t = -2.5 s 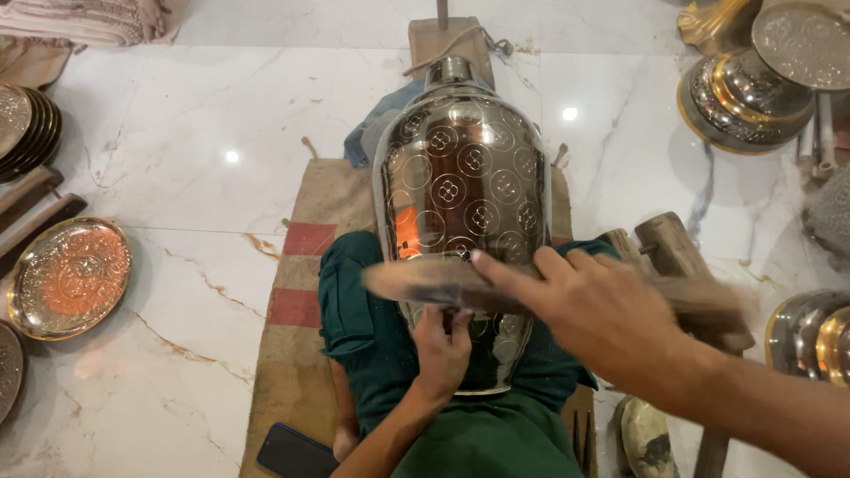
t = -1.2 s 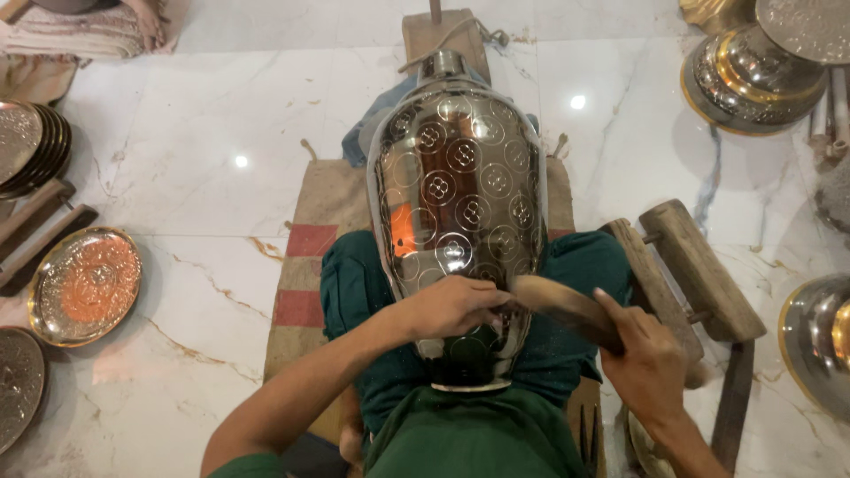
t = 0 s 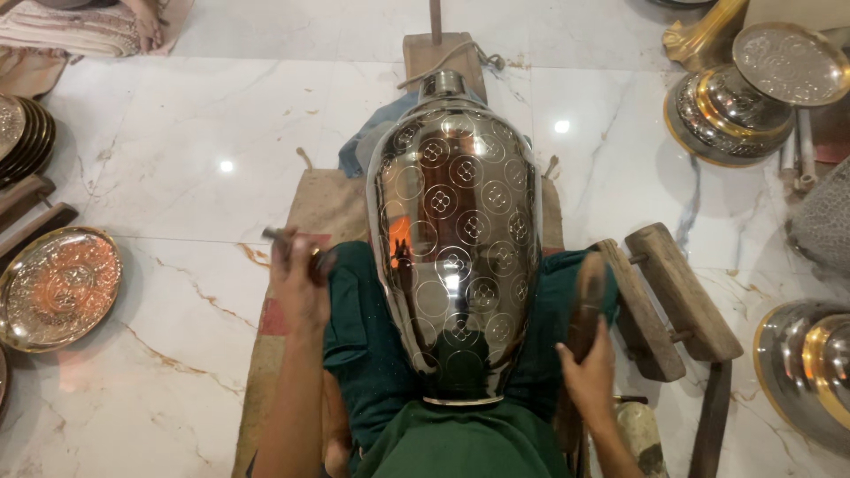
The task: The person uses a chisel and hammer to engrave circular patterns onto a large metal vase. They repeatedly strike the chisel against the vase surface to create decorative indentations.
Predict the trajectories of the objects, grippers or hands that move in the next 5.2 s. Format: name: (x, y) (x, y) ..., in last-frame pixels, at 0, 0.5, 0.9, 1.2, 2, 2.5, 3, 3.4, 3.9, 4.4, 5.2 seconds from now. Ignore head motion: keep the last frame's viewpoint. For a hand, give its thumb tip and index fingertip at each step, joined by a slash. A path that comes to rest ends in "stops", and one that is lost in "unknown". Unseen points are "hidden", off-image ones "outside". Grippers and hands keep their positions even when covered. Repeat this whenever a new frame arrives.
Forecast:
wooden mallet stick: (580, 339) (569, 365) (569, 365) (569, 365) (569, 365) (569, 365) (569, 365) (569, 365) (627, 341) (608, 365) (648, 330)
small metal chisel: (286, 240) (310, 274) (329, 201) (349, 190) (352, 180) (354, 174) (332, 233) (321, 239) (475, 299) (489, 316) (432, 342)
left hand: (299, 236)/(294, 223) (314, 252)/(322, 261) (329, 163)/(334, 168) (350, 154)/(362, 169) (368, 156)/(391, 175) (355, 152)/(362, 175) (338, 213)/(331, 210) (335, 232)/(323, 211) (482, 327)/(486, 292) (484, 334)/(509, 306) (451, 345)/(432, 329)
right hand: (557, 339)/(603, 305) (584, 282)/(599, 262) (567, 195)/(559, 190) (546, 177)/(528, 182) (539, 196)/(518, 207) (511, 201)/(497, 211) (612, 224)/(622, 208) (597, 309)/(603, 298) (584, 359)/(624, 329) (595, 384)/(591, 321) (586, 337)/(527, 282)

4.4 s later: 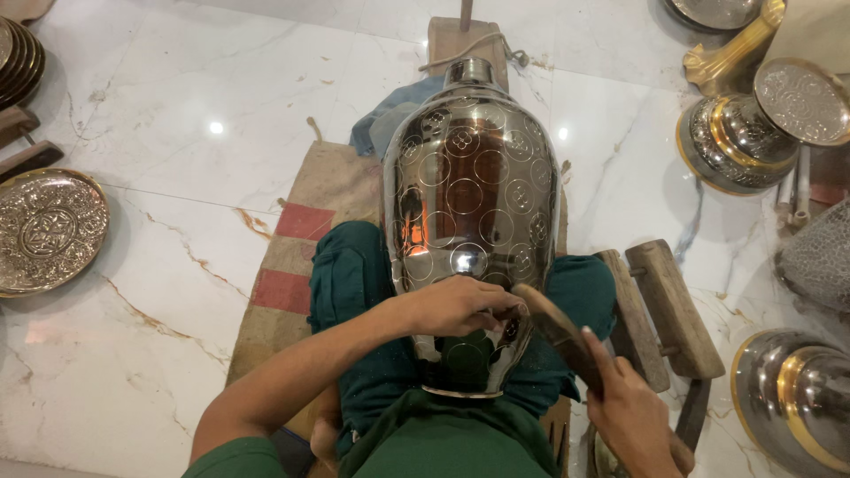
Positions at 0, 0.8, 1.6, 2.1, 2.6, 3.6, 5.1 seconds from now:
wooden mallet stick: (591, 372) (636, 342) (542, 334) (624, 358) (583, 331) (518, 364) (577, 346)
small metal chisel: (502, 312) (439, 331) (439, 343) (439, 350) (482, 334) hidden (436, 257)
left hand: (495, 329)/(524, 304) (458, 337)/(441, 319) (454, 342)/(453, 327) (450, 342)/(448, 328) (501, 337)/(494, 324) (492, 355)/(500, 341) (455, 268)/(445, 250)
right hand: (593, 390)/(597, 328) (597, 343)/(546, 282) (529, 341)/(455, 309) (558, 346)/(489, 313) (624, 330)/(566, 284) (636, 361)/(592, 328) (567, 343)/(583, 321)

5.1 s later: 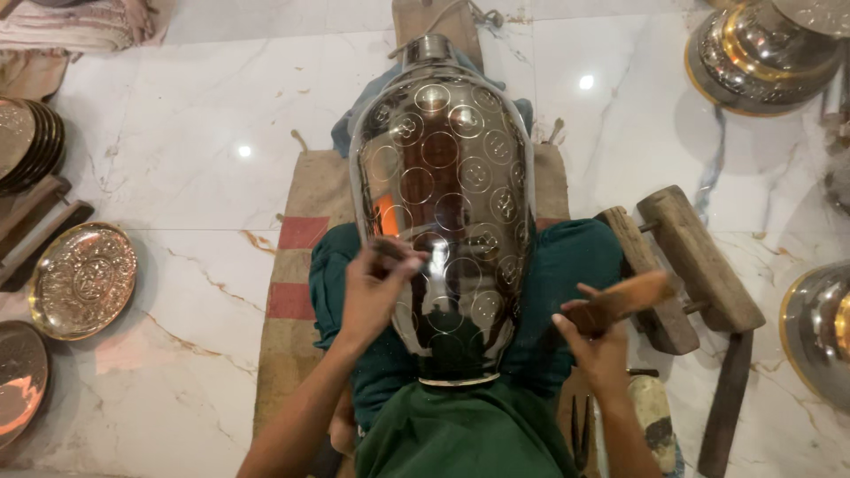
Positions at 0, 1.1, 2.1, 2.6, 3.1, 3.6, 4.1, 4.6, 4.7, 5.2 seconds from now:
wooden mallet stick: (604, 312) (543, 299) (605, 304) (601, 311) (614, 300) (556, 279) (501, 286) (550, 262) (446, 275) (544, 276)
small metal chisel: (396, 252) (441, 298) (454, 255) (488, 296) (473, 286) (429, 300) (421, 308) (420, 300) (416, 309) (419, 311)
left hand: (417, 260)/(404, 244) (448, 306)/(445, 292) (465, 280)/(469, 248) (475, 313)/(509, 291) (464, 306)/(486, 276) (438, 297)/(429, 284) (438, 303)/(431, 293) (436, 297)/(422, 291) (435, 297)/(422, 292) (439, 296)/(425, 283)
right hand: (558, 317)/(576, 290) (544, 316)/(500, 248) (579, 332)/(607, 271) (590, 339)/(624, 293) (582, 327)/(613, 281) (535, 287)/(461, 239) (513, 283)/(428, 256) (520, 272)/(441, 236) (472, 293)/(400, 233) (502, 281)/(416, 252)

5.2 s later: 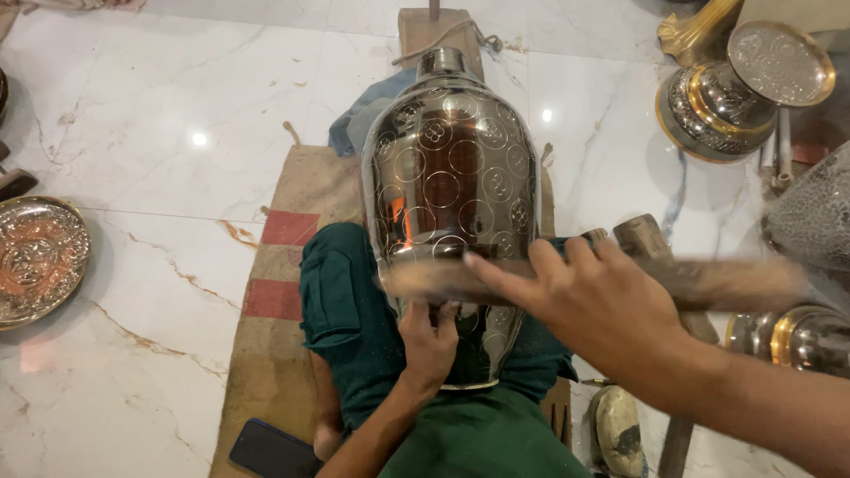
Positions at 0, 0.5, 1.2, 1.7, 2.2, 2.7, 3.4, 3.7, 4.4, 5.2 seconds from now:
wooden mallet stick: (591, 281) (590, 265) (616, 311) (585, 339) (646, 324) (596, 323) (503, 315) (587, 315) (536, 300) (619, 317)
small metal chisel: (434, 313) (451, 292) (502, 297) (494, 295) (492, 300) (486, 306) (448, 327) (433, 335) (437, 332) (467, 316)
left hand: (455, 300)/(442, 286) (466, 296)/(458, 284) (489, 316)/(512, 290) (487, 313)/(505, 286) (481, 320)/(508, 290) (476, 321)/(496, 297) (449, 321)/(443, 314) (450, 320)/(441, 306) (454, 314)/(448, 305) (471, 315)/(466, 303)
right hand: (545, 285)/(463, 251) (563, 290)/(577, 210) (585, 339)/(599, 297) (581, 356)/(601, 302) (594, 335)/(633, 304) (594, 354)/(609, 303) (530, 317)/(444, 279) (551, 315)/(460, 282) (534, 308)/(466, 262) (584, 324)/(544, 266)

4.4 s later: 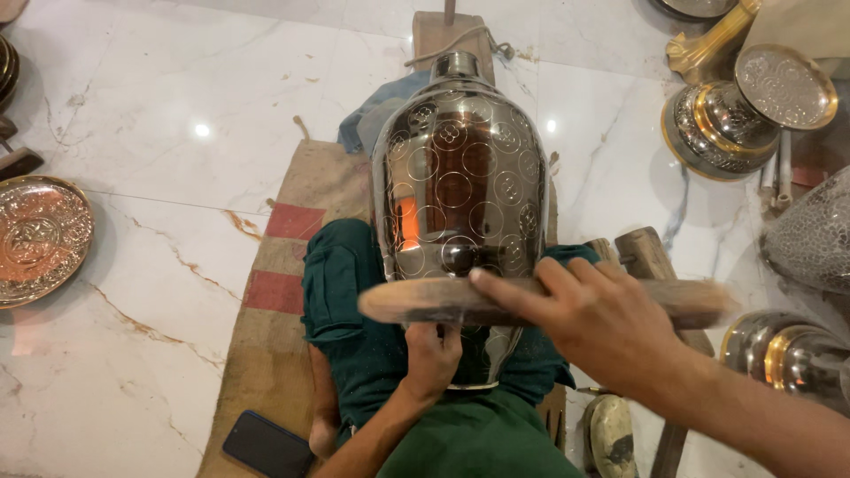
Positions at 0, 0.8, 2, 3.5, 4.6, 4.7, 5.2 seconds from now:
wooden mallet stick: (545, 301) (624, 324) (578, 352) (566, 300) (546, 300) (616, 297) (586, 286)
small metal chisel: (441, 331) (471, 316) (501, 301) (429, 336) (442, 321) (443, 320) (473, 295)
left hand: (458, 314)/(452, 305) (476, 315)/(471, 303) (491, 321)/(524, 292) (444, 318)/(438, 306) (454, 312)/(451, 298) (454, 311)/(448, 298) (478, 307)/(476, 293)
right hand: (542, 311)/(478, 261) (588, 329)/(552, 270) (575, 366)/(591, 319) (517, 314)/(433, 275) (558, 304)/(484, 260) (566, 301)/(489, 260) (602, 315)/(556, 253)

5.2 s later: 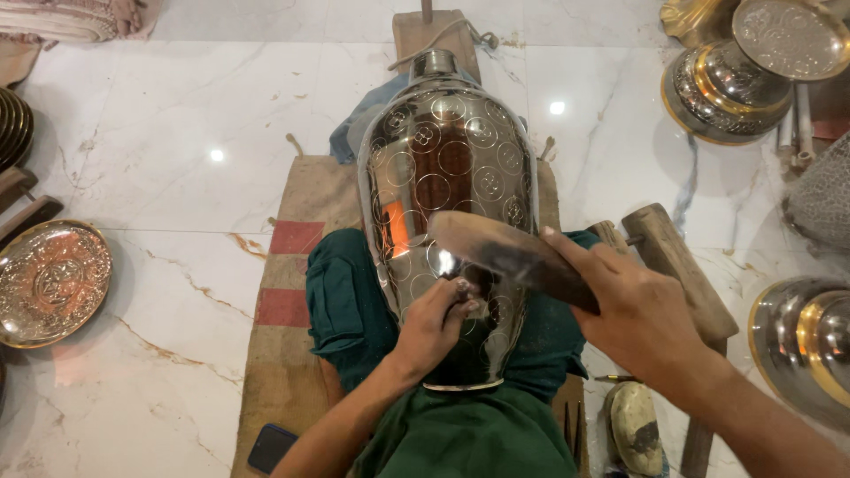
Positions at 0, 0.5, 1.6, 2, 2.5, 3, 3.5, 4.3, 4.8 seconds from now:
wooden mallet stick: (571, 276) (582, 316) (614, 314) (591, 302) (614, 253) (643, 257) (611, 281) (593, 286) (596, 237)
small metal chisel: (464, 295) (487, 306) (508, 249) (514, 260) (482, 252) (453, 275) (491, 219) (516, 257) (497, 243)
left hand: (470, 307)/(466, 293) (481, 318)/(505, 297) (508, 272)/(516, 233) (506, 281)/(529, 253) (489, 265)/(486, 240) (472, 267)/(461, 255) (509, 236)/(503, 215) (510, 276)/(533, 249) (498, 262)/(506, 230)
right hand: (592, 305)/(537, 246) (575, 326)/(593, 277) (575, 317)/(610, 291) (581, 328)/(613, 275) (602, 276)/(592, 210) (587, 257)/(529, 204) (590, 305)/(621, 261) (584, 307)/(617, 277) (597, 278)/(598, 220)

